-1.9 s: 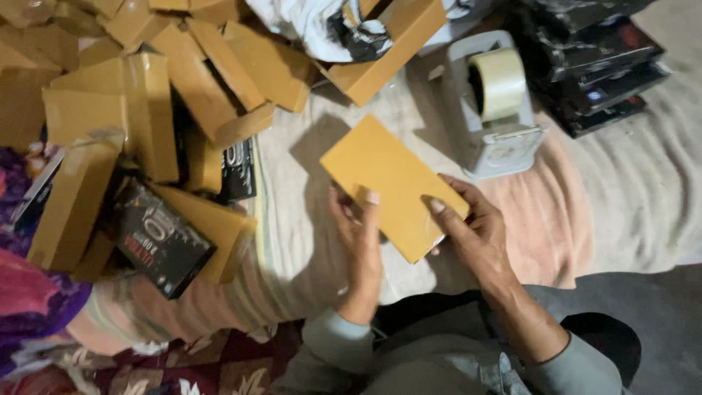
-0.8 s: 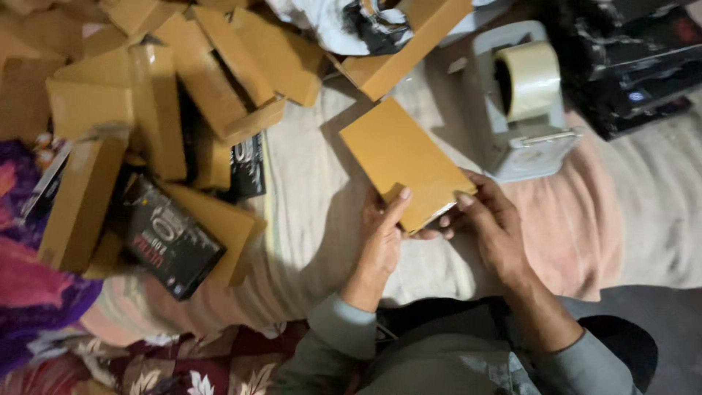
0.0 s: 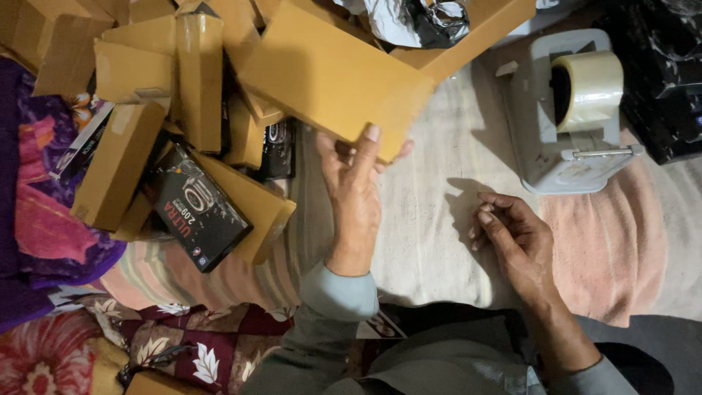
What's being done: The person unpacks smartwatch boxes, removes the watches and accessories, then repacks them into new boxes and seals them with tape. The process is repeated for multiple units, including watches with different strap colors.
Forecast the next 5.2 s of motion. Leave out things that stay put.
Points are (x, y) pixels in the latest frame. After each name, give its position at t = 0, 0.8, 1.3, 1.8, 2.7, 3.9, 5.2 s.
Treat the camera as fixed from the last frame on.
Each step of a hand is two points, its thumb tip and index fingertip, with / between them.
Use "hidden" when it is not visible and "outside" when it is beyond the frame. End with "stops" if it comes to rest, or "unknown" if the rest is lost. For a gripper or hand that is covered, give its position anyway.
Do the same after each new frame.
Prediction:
sealed brown cardboard box: (335, 82) (120, 113) (113, 172) stops
brown cardboard box with slit flaps: (250, 60) (250, 60) (250, 60) (279, 51) (454, 144) (390, 152) (390, 152)
black smartwatch box lid: (278, 149) (278, 149) (278, 149) (278, 149) (278, 149) (287, 108) (513, 163)
left hand: (371, 130)/(349, 109) (157, 103)/(167, 108) (272, 100)/(241, 93) (309, 103)/(306, 97) (456, 212)/(451, 195) (295, 143)/(281, 118) (473, 177)/(480, 168)
right hand: (485, 216)/(481, 199) (485, 218)/(481, 200) (482, 218)/(480, 200) (485, 214)/(482, 198) (506, 243)/(510, 230) (484, 241)/(516, 192) (489, 209)/(506, 186)

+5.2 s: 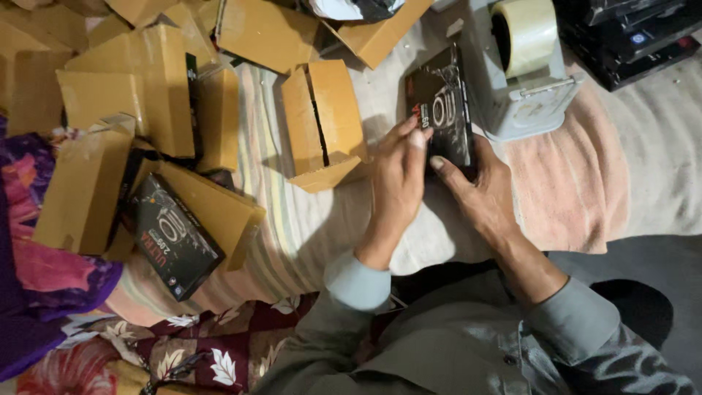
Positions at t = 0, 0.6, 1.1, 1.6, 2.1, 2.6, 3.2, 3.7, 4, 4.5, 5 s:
black smartwatch box lid: (441, 110) (447, 102) (412, 98) (406, 111) (416, 115) (441, 116) (346, 120) (329, 129) (328, 131) (364, 148) (349, 144)
white plastic box tray: hidden hidden (427, 100) (418, 107) (456, 127) (463, 112) (410, 119) (472, 95) (477, 115) (456, 130) (346, 55)
left hand: (415, 132)/(425, 125) (446, 159)/(415, 121) (428, 121)/(419, 136) (423, 137)/(419, 146) (432, 144)/(422, 139) (468, 162)/(438, 106) (381, 163)/(344, 127) (374, 172)/(333, 139) (372, 173)/(339, 140) (404, 148)/(380, 123) (290, 34)/(314, 18)
right hand: (439, 162)/(455, 138) (457, 149)/(473, 128) (447, 132)/(438, 131) (427, 128)/(423, 141) (480, 132)/(469, 142) (461, 161)/(474, 125) (414, 179)/(425, 123) (482, 162)/(481, 126) (531, 168)/(488, 149) (507, 176)/(472, 187) (428, 167)/(437, 139)

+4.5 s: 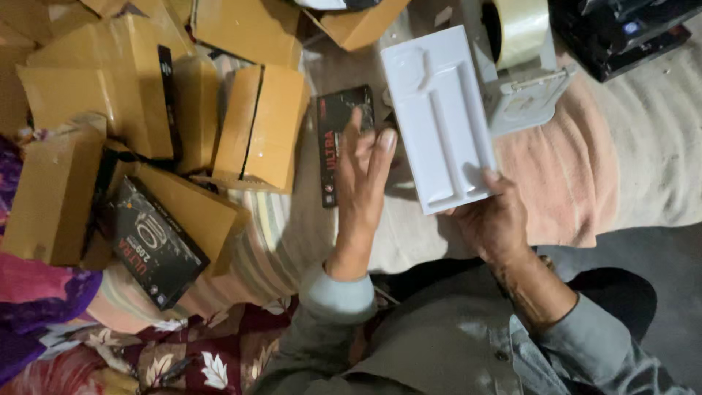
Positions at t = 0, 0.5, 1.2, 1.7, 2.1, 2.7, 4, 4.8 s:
black smartwatch box lid: (342, 143) (327, 138) stops
white plastic box tray: (439, 121) (322, 42) (317, 57) (340, 64) (355, 79) (367, 82) (380, 84) (380, 86)
silver smartwatch body: (380, 98) (380, 98) (395, 95) (409, 94) (405, 55) (398, 114) (409, 105) (409, 113)
long black ribbed strap: (391, 131) (391, 131) (386, 137) (381, 143) (348, 127) stops
left hand: (383, 142)/(359, 115) (260, 20)/(285, 1) (265, 41)/(284, 33) (295, 35)/(313, 41) (328, 48)/(335, 70) (336, 58)/(335, 57) (345, 63)/(341, 58) (348, 63)/(346, 58)
right hand: (491, 167)/(456, 179) (412, 160)/(420, 130) (388, 109)/(376, 86) (443, 73)/(409, 80) (422, 52)/(406, 39) (410, 106)/(406, 102) (427, 111)/(421, 85) (416, 116)/(413, 96)

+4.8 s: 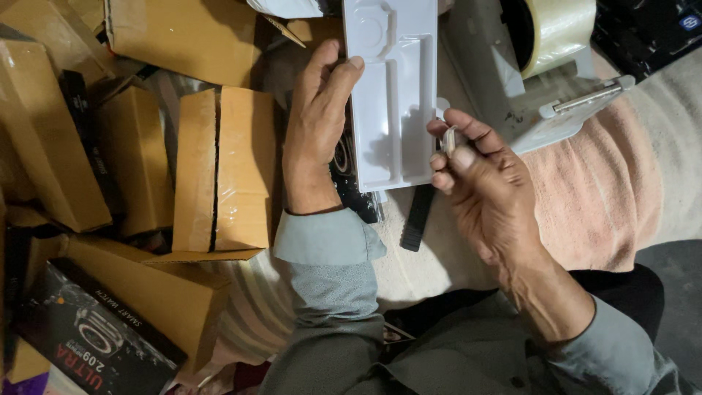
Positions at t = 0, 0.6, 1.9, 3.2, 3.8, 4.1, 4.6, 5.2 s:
white plastic box tray: (393, 90) (391, 96) (391, 100) (433, 99) (436, 118) (413, 125) (338, 125) (375, 131)
silver smartwatch body: (451, 143) (462, 148) (452, 168) (393, 47) (403, 54) (373, 68) (305, 64) (344, 73)
long black ribbed strap: (417, 217) (417, 217) (417, 217) (417, 217) (417, 217) (417, 217) (417, 217) (457, 187)
left hand: (354, 64)/(341, 49) (353, 71)/(350, 56) (353, 65)/(348, 52) (394, 88)/(392, 41) (400, 89)/(382, 33) (364, 63)/(360, 33) (293, 64)/(308, 41) (332, 66)/(339, 47)
right hand: (463, 149)/(452, 116) (498, 127)/(431, 143) (446, 189)/(437, 125) (426, 70)/(422, 42) (419, 85)/(425, 60) (476, 113)/(474, 105) (420, 208)/(451, 203) (493, 191)/(498, 189)

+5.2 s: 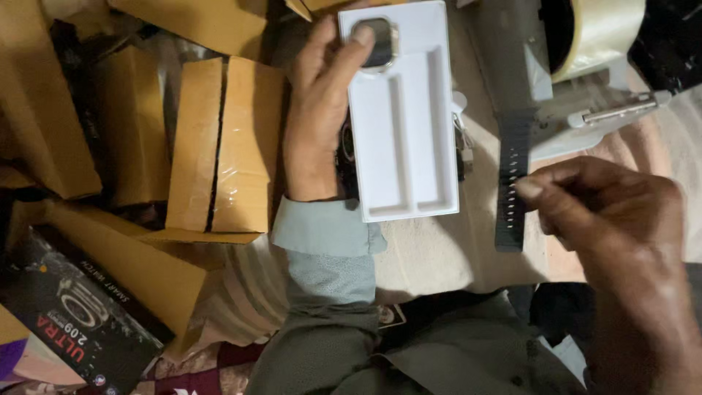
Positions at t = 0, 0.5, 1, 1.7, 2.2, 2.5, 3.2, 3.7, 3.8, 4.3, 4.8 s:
white plastic box tray: (400, 112) (425, 117) (380, 113) (382, 110) (382, 114) (385, 115) (395, 120) (399, 123) (399, 122) (434, 149) (422, 136)
silver smartwatch body: (374, 44) (400, 52) (356, 46) (361, 42) (361, 48) (364, 49) (373, 56) (380, 57) (379, 56) (424, 84) hidden
long black ribbed strap: (512, 181) (443, 141) (400, 142) (406, 138) (403, 144) (404, 146) (405, 155) (415, 156) (415, 157) (437, 191) (423, 178)
short black strap with buckle: (460, 162) (460, 162) (460, 162) (449, 137) (442, 146) (450, 157) (401, 141) (451, 154) (445, 157) (419, 100) (399, 89)
left hand: (364, 34)/(371, 14) (382, 37)/(392, 23) (335, 21)/(350, 30) (341, 19)/(354, 26) (342, 18)/(358, 30) (343, 24)/(358, 31) (354, 35)/(369, 21) (359, 33)/(375, 22) (361, 30)/(377, 27) (421, 67)/(438, 73) (414, 52)/(424, 63)
right hand: (522, 188)/(526, 187) (465, 140)/(476, 142) (499, 176)/(508, 171) (452, 164)/(479, 140) (454, 153)/(470, 137) (472, 163)/(479, 155) (457, 142)/(458, 145) (487, 143)/(489, 139) (487, 139)/(489, 139) (467, 83)/(470, 83) (445, 110)/(464, 92)

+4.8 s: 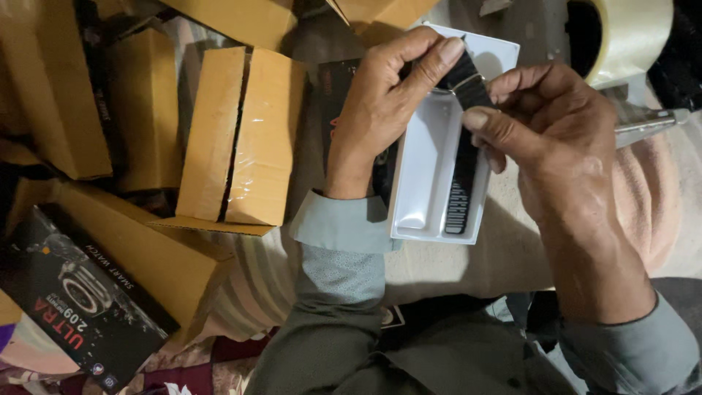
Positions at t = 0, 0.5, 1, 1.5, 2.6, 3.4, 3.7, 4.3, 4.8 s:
white plastic box tray: (452, 137) (453, 133) (449, 146) (450, 143) (454, 124) (448, 118) (445, 107) (428, 94) (433, 100)
silver smartwatch body: hidden hidden hidden hidden (441, 62) (425, 47) (430, 30) (407, 20) (413, 28)
long black ribbed strap: (463, 178) (467, 174) (462, 185) (462, 183) (472, 198) (472, 199) (461, 188) (455, 175) (459, 179)
short black strap with buckle: (467, 83) (473, 85) (465, 96) (465, 98) (479, 139) (470, 133) (468, 122) (453, 109) (457, 115)
white charging cable: hidden hidden hidden hidden hidden hidden hidden (517, 138) (539, 146)
left hand: (455, 51)/(459, 64) (452, 48)/(455, 67) (456, 55)/(457, 71) (461, 59)/(457, 69) (441, 47)/(456, 46) (423, 28)/outside (415, 33)/outside (383, 19)/(386, 0) (393, 23)/outside
right hand: (481, 112)/(501, 95) (513, 106)/(508, 101) (487, 139)/(502, 117) (493, 130)/(491, 126) (497, 172)/(510, 154) (478, 181)/(484, 156) (525, 141)/(502, 142) (533, 160)/(522, 165) (546, 165)/(521, 176)

